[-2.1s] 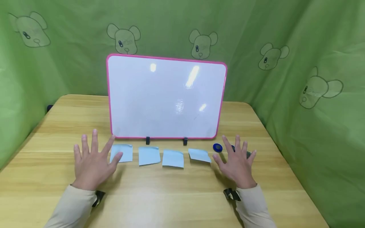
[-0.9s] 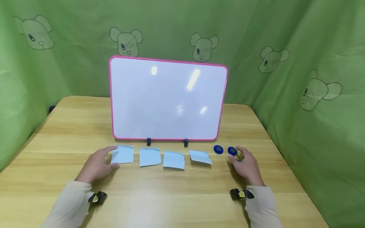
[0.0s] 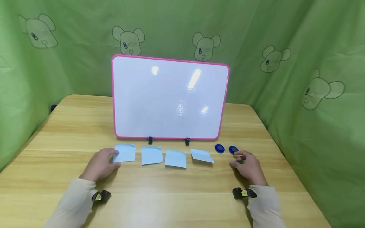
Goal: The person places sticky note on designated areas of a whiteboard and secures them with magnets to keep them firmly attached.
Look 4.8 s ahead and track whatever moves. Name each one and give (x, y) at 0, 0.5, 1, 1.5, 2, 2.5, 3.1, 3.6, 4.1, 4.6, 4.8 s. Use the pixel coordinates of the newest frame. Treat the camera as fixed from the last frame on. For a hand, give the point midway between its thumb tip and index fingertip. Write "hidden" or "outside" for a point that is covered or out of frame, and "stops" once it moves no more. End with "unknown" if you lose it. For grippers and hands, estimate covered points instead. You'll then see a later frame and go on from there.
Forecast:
light blue sticky note: (125, 153) (125, 153) (125, 152) (128, 146) (124, 149) (123, 149) (122, 147) (123, 143) (125, 138) (127, 133) (127, 130)
round green magnet: (241, 159) (240, 158) (240, 158) (240, 158) (233, 158) (229, 152) (226, 151) (226, 146) (223, 139) (219, 134) (217, 131)
left hand: (130, 157) (132, 154) (133, 154) (131, 151) (125, 147) (122, 146) (124, 145) (125, 141) (127, 136) (130, 131) (130, 128)
right hand: (241, 157) (240, 156) (242, 156) (243, 156) (243, 151) (239, 148) (236, 147) (236, 142) (233, 136) (230, 130) (227, 128)

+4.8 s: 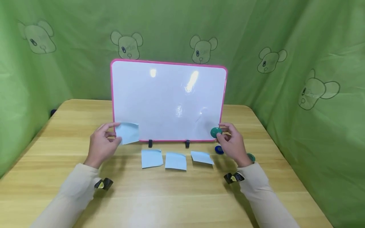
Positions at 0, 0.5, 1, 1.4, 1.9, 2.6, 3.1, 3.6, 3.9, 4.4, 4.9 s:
light blue sticky note: (127, 133) (129, 127) (132, 123) (134, 120) (136, 117) (137, 113) (137, 111) (137, 109) (138, 107) (138, 102) (139, 98)
round green magnet: (216, 132) (211, 127) (205, 121) (198, 117) (192, 113) (186, 109) (182, 105) (178, 102) (175, 101) (171, 97) (169, 92)
left hand: (130, 131) (131, 125) (134, 121) (136, 119) (138, 115) (140, 111) (139, 109) (140, 107) (140, 104) (141, 100) (143, 96)
right hand: (226, 129) (221, 123) (215, 119) (208, 114) (202, 111) (196, 106) (191, 102) (187, 101) (186, 100) (181, 96) (179, 92)

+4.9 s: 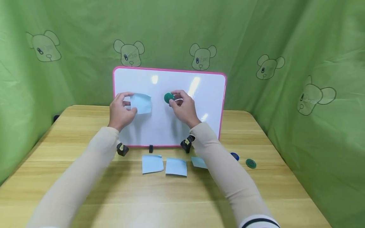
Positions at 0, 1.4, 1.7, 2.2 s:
light blue sticky note: (141, 103) (140, 94) (140, 92) (139, 91)
round green magnet: (169, 98) (152, 89) (148, 88) (144, 87)
left hand: (144, 101) (144, 93) stops
right hand: (179, 97) (163, 89) (159, 88) (155, 88)

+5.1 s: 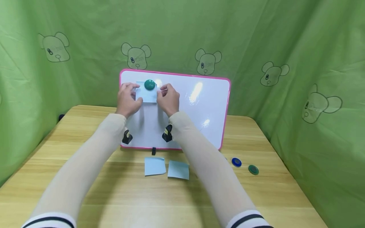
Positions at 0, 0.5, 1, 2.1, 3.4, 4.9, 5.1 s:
left hand: (150, 93) (150, 98) (151, 110) (158, 145) (162, 164) (162, 162) (161, 165)
right hand: (169, 91) (178, 98) (190, 107) (232, 139) (238, 158) stops

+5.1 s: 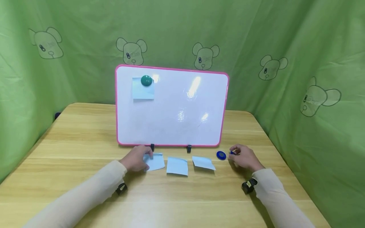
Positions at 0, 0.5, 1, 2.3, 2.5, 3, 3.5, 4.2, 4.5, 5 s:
light blue sticky note: (155, 161) (154, 160) (155, 155) (159, 142) (159, 140) (161, 137) (163, 131) (164, 126) (165, 124) (168, 121)
round blue magnet: (234, 153) (235, 151) (235, 149) (228, 140) (227, 138) (223, 136) (221, 132) (217, 128) (216, 126) (213, 122)
left hand: (159, 162) (159, 160) (159, 154) (164, 140) (164, 139) (163, 136) (165, 131) (169, 125) (170, 123) (173, 119)
right hand: (237, 153) (238, 150) (239, 148) (233, 140) (232, 139) (228, 137) (226, 133) (223, 129) (222, 127) (220, 121)

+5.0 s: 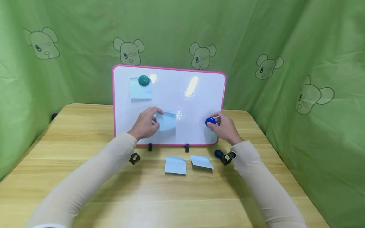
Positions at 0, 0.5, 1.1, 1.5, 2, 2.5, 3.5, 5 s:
light blue sticky note: (166, 121) (168, 116) (170, 110) (172, 106) (174, 103) (174, 96) (173, 93) (174, 92)
round blue magnet: (210, 122) (207, 116) (201, 111) (199, 107) (194, 101) (186, 96) (178, 87) (177, 82)
left hand: (171, 119) (172, 114) (173, 108) (176, 105) (178, 101) (178, 96) (177, 91) (177, 91)
right hand: (218, 120) (214, 115) (211, 110) (208, 107) (203, 101) (196, 95) (189, 87) (191, 85)

